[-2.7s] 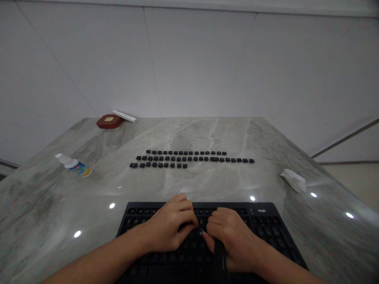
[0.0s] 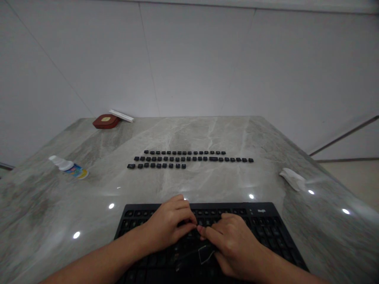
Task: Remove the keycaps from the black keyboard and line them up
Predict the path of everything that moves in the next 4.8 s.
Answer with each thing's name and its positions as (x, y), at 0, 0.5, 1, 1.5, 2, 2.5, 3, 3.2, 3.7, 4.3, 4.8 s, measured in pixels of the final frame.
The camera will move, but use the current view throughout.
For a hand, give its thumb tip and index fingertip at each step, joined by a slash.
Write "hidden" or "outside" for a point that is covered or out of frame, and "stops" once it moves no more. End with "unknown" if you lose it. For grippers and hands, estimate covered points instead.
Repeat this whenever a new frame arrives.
black keycap puller tool: (200, 256) (201, 245) (222, 261) (212, 261) (198, 260) (200, 268) (208, 271) (217, 269) (224, 269) (221, 264) (209, 259)
left hand: (196, 223)/(195, 228) (196, 224)/(194, 226) (197, 224)/(193, 224) (199, 224)/(193, 225) (192, 226)/(199, 233) (196, 235)/(199, 236) (201, 239)/(199, 237) (200, 238)/(199, 236) (194, 225)/(200, 232) (195, 224)/(199, 229) (196, 222)/(199, 225)
right hand: (221, 247)/(202, 237) (216, 240)/(204, 239) (212, 251)/(214, 252) (213, 253)/(214, 252) (219, 245)/(204, 245) (215, 248)/(208, 251) (226, 267)/(218, 262) (226, 272)/(218, 263) (210, 248)/(217, 255) (209, 240)/(203, 239) (214, 242)/(202, 236)

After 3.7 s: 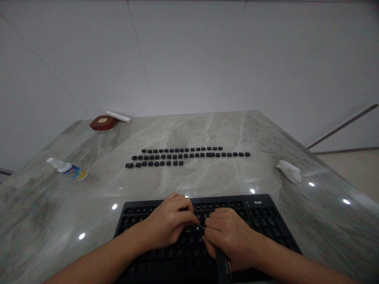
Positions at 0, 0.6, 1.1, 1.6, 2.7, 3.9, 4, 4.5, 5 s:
black keycap puller tool: (221, 260) (218, 254) (207, 250) (201, 248) (199, 243) (207, 251) (209, 251) (215, 254) (221, 251)
left hand: (191, 219)/(198, 225) (192, 218)/(197, 223) (194, 217)/(196, 219) (193, 217)/(197, 220) (197, 234)/(200, 231) (197, 236)/(202, 232) (197, 236)/(202, 233) (197, 237)/(200, 233) (197, 234)/(204, 229)
right hand: (208, 240)/(214, 246) (206, 233)/(200, 232) (211, 234)/(199, 229) (217, 240)/(202, 234) (214, 239)/(203, 235) (211, 249)/(216, 253) (205, 246)/(218, 253) (203, 233)/(210, 251) (208, 229)/(219, 249)

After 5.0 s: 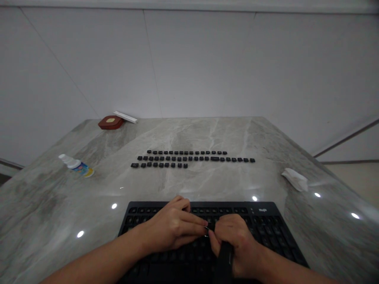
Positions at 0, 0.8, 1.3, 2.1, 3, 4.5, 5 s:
black keycap puller tool: (225, 257) (237, 256) (239, 258) (239, 255) (238, 255) hidden hidden
black keycap: hidden (190, 202) (191, 201) (200, 173) (193, 167) stops
left hand: (201, 238)/(208, 234) (188, 206)/(194, 193) (192, 204)/(195, 202) (198, 175)/(198, 179) (191, 169)/(197, 157) unknown
right hand: (212, 234)/(223, 255) (219, 226)/(236, 251) (220, 229)/(238, 254) (220, 232)/(236, 256) (220, 231)/(237, 258) unknown

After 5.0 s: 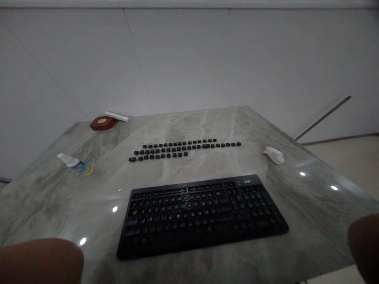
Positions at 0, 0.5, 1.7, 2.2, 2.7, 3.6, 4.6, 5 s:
black keycap puller tool: hidden (291, 191) (223, 228) (227, 236) (227, 228) (217, 225) (208, 212) (210, 214)

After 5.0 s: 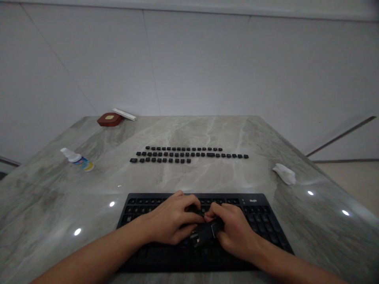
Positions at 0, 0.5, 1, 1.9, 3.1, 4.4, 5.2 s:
black keycap puller tool: (208, 231) (209, 230) (219, 227) (224, 233) (222, 234) (219, 230) (225, 227)
left hand: (196, 228)/(209, 222) (198, 229)/(210, 221) (198, 228)/(207, 224) (199, 228)/(205, 222) (198, 228)/(205, 223) (190, 220)/(206, 219) (201, 227)/(201, 220)
right hand: (219, 227)/(209, 224) (214, 223)/(206, 225) (208, 217)/(217, 234) (213, 229)/(222, 241) (214, 225)/(221, 239) (213, 221)/(220, 235) (211, 212)/(226, 230)

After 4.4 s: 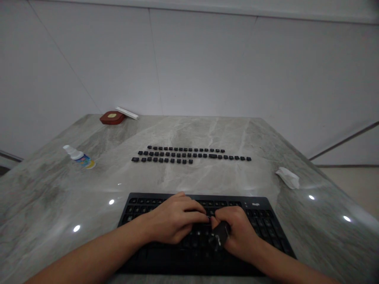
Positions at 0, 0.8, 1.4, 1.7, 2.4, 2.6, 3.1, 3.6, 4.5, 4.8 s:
black keycap puller tool: (221, 233) (227, 231) (233, 229) (234, 227) (231, 225) (230, 224) (231, 224) (227, 226) (248, 221) (245, 223)
black keycap: hidden hidden hidden hidden hidden hidden hidden hidden (202, 214) (199, 179)
left hand: (191, 222)/(208, 221) (203, 229)/(203, 222) (201, 224)/(205, 220) (201, 223)/(205, 219) (199, 222)/(206, 219) (199, 222)/(205, 219) (197, 219)/(206, 217) (203, 224)/(207, 220) (200, 217)/(205, 207) (200, 183)/(198, 182)
right hand: (215, 224)/(222, 238) (213, 215)/(228, 234) (214, 213)/(230, 232) (214, 211)/(231, 230) (211, 216)/(228, 229) (210, 215)/(228, 228) (210, 216)/(228, 230) (212, 215)/(226, 230) (221, 205)/(235, 224) (219, 206)/(236, 225)

